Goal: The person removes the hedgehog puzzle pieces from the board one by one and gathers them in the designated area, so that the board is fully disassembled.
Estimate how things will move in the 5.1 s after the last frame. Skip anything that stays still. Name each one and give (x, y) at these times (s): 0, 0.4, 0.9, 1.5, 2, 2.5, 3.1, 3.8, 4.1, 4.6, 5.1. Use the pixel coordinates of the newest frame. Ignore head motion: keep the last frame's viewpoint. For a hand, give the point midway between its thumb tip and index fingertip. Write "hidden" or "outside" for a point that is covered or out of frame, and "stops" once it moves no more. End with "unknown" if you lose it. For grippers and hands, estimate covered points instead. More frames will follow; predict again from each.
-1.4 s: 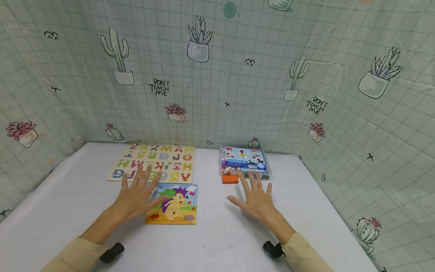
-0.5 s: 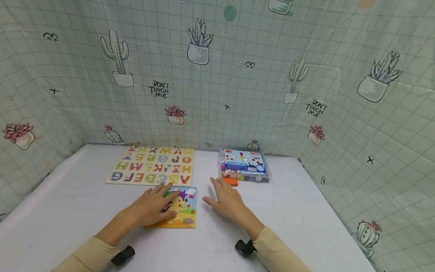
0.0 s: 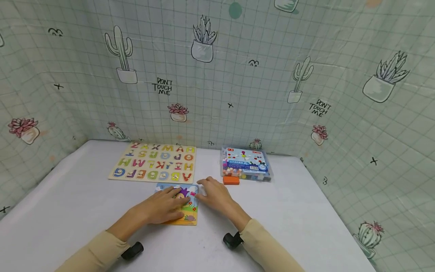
puzzle piece with sky and pink butterfly: (191, 192) (191, 192) (190, 191) (190, 191) (190, 191) (189, 191) (191, 190) (224, 193) (240, 195) (248, 195) (248, 195)
right hand: (199, 188) (195, 190) (195, 188) (195, 188) (194, 187) (194, 187) (196, 185) (229, 187) (245, 189) (252, 190) (251, 190)

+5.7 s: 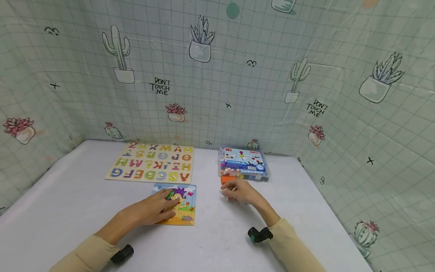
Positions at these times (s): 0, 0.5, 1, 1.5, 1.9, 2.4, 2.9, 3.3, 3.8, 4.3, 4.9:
puzzle piece with purple hair and green treetop: (176, 191) (176, 191) (176, 191) (174, 191) (174, 190) (174, 190) (185, 189) (212, 190) (230, 194) stops
right hand: (224, 190) (195, 190) (185, 190) (184, 191) (184, 190) (184, 189) (196, 187) (222, 187) (240, 190) (241, 191) (237, 188)

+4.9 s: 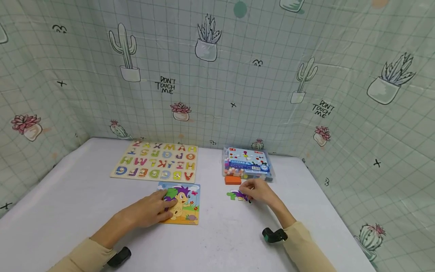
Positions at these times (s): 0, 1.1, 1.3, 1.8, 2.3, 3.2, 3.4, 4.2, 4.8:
puzzle piece with cloud and green tree: (167, 190) (167, 190) (167, 190) (166, 189) (166, 189) (169, 185) (179, 185) (219, 192) (224, 193)
left hand: (178, 207) (184, 217) stops
right hand: (241, 188) (181, 188) (178, 187) (176, 186) (175, 185) (177, 182) (186, 181) (226, 187) (230, 189)

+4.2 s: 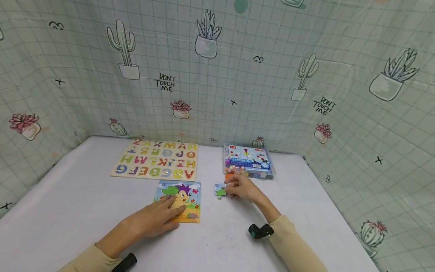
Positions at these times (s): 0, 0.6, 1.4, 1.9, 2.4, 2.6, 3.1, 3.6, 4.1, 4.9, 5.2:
puzzle piece with hedgehog snout and flowers: (192, 202) (192, 202) (192, 202) (192, 202) (192, 202) (191, 202) (192, 202) (191, 201) (194, 197) (251, 206) (250, 206)
right hand: (227, 185) (231, 187) (219, 189) (196, 192) (191, 194) (191, 195) (191, 195) (192, 193) (198, 188) (252, 197) (252, 198)

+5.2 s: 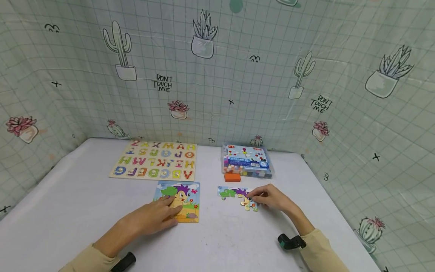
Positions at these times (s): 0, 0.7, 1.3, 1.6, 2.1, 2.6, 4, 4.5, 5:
puzzle piece with hedgehog's tan body: (177, 202) (177, 202) (177, 202) (177, 202) (177, 202) (177, 201) (238, 203) stops
left hand: (181, 214) (180, 211) (173, 217) (170, 218) stops
right hand: (251, 196) (239, 194) (192, 192) (184, 194) (184, 195) (185, 193) (242, 196) (243, 195) (226, 194)

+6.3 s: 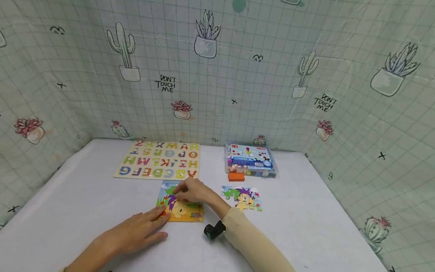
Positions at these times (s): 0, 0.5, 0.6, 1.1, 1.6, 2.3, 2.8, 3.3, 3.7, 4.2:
puzzle piece with purple spines and red flowers: (167, 201) (167, 201) (167, 201) (168, 199) (196, 197) (228, 203) (229, 203) hidden hidden hidden
right hand: (177, 194) (177, 193) (177, 193) (177, 192) (203, 191) (234, 196) (235, 197) (220, 202) (202, 206) (197, 204)

